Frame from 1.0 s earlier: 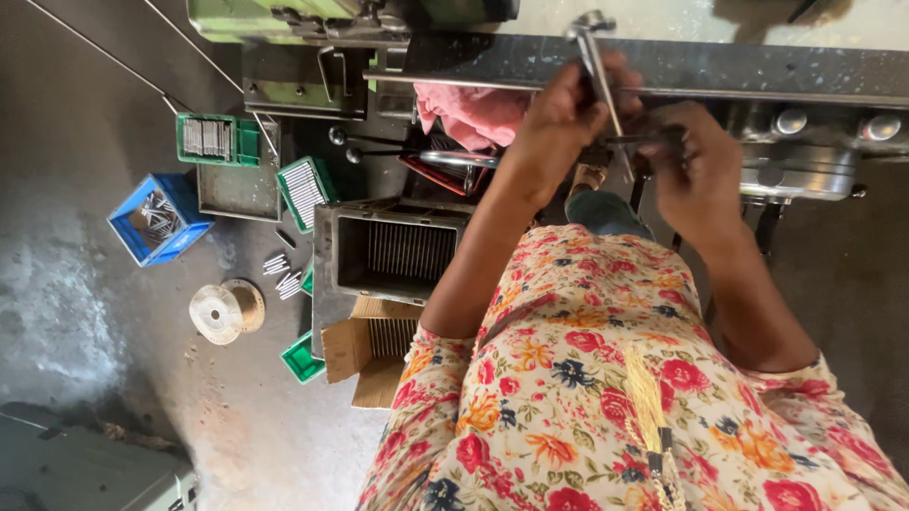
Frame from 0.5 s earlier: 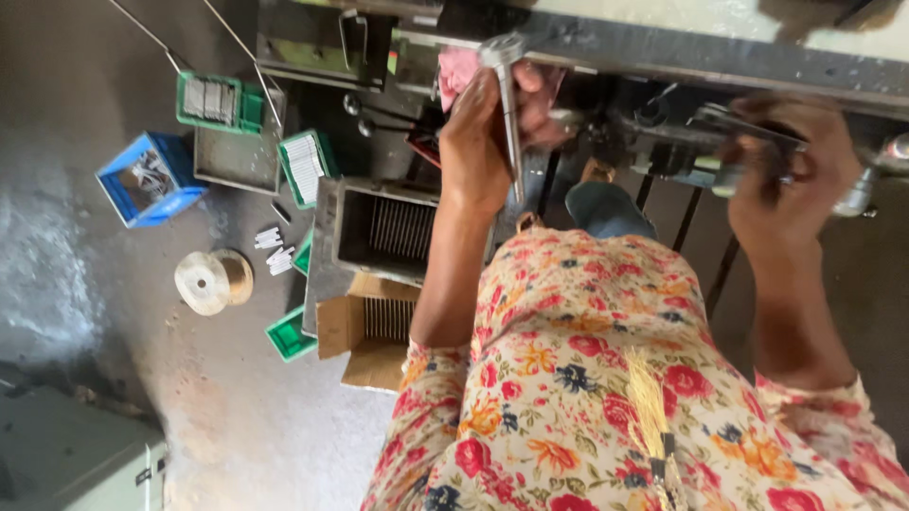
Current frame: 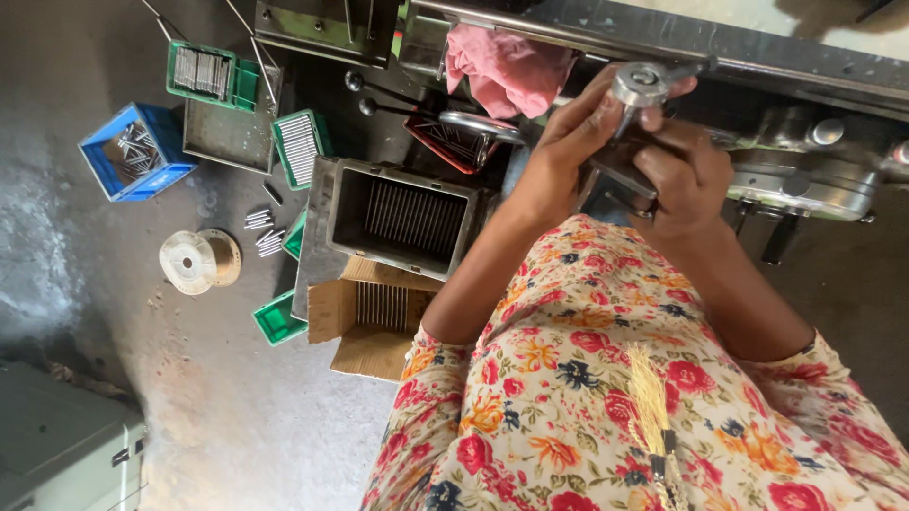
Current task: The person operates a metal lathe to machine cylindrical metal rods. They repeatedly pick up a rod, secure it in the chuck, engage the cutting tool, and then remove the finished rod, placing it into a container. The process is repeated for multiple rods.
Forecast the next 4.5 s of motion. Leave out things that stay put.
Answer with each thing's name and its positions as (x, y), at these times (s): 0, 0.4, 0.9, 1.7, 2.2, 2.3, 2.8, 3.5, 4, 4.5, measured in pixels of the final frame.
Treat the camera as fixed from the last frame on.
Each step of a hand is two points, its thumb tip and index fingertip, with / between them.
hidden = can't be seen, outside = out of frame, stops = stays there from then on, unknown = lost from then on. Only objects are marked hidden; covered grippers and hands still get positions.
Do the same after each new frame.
steel rod: (614, 142) (611, 177) (607, 137) (441, 144) (439, 152) (439, 150) (484, 141) (519, 161) (501, 174) (482, 186)
round metal drive dog clamp: (642, 82) (628, 100) (624, 79) (440, 128) (438, 145) (439, 145) (484, 136) (521, 156) (507, 171) (482, 181)
dark snap gauge: (625, 177) (647, 198) (611, 200) (844, 136) outside stops
left hand: (610, 101)/(650, 85) (576, 111)/(625, 98) (601, 107)/(642, 112) (462, 131)/(456, 131) (460, 134)/(462, 142) (461, 133)/(459, 144) (506, 126)/(506, 134) (548, 137)/(534, 159) (522, 147)/(530, 147) (500, 156)/(497, 179)
right hand: (609, 164)/(645, 155) (667, 185)/(686, 167) (598, 191)/(623, 177) outside (815, 113)/(817, 119) (799, 111)/(812, 121) (684, 132)/(683, 138) (575, 138)/(567, 158) (534, 137)/(545, 142) (532, 144)/(529, 164)

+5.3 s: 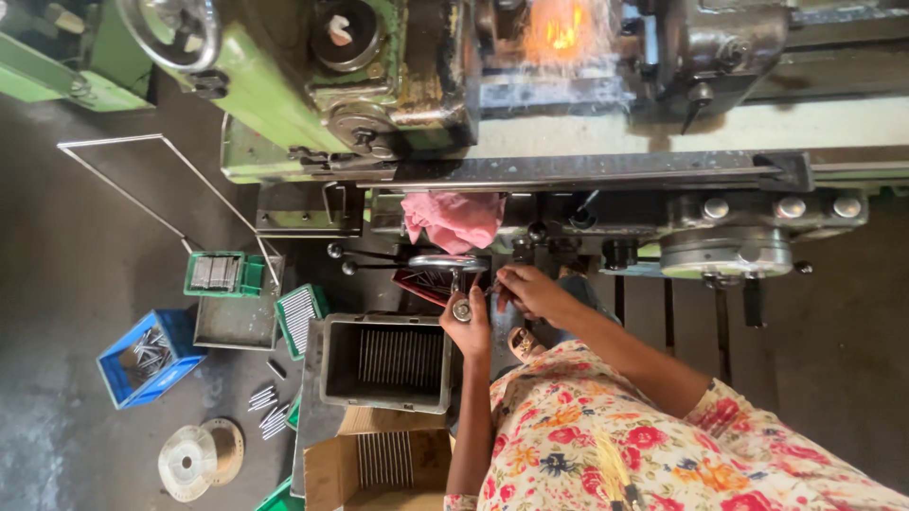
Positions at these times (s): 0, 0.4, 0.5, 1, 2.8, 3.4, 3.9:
round metal drive dog clamp: (462, 309) (475, 315) (471, 308) (465, 300) (742, 289) (707, 300) (601, 326)
left hand: (474, 287)/(475, 307) (485, 289)/(477, 311) (485, 286)/(479, 308) (463, 286)/(465, 286) (433, 405)/(427, 399) (435, 448)/(425, 444) (406, 413)/(396, 408)
right hand: (501, 274)/(499, 291) (503, 283)/(506, 300) (500, 272)/(504, 289) (472, 292)/(497, 292) (763, 296)/(769, 289) (709, 301)/(714, 293) (601, 328)/(603, 321)

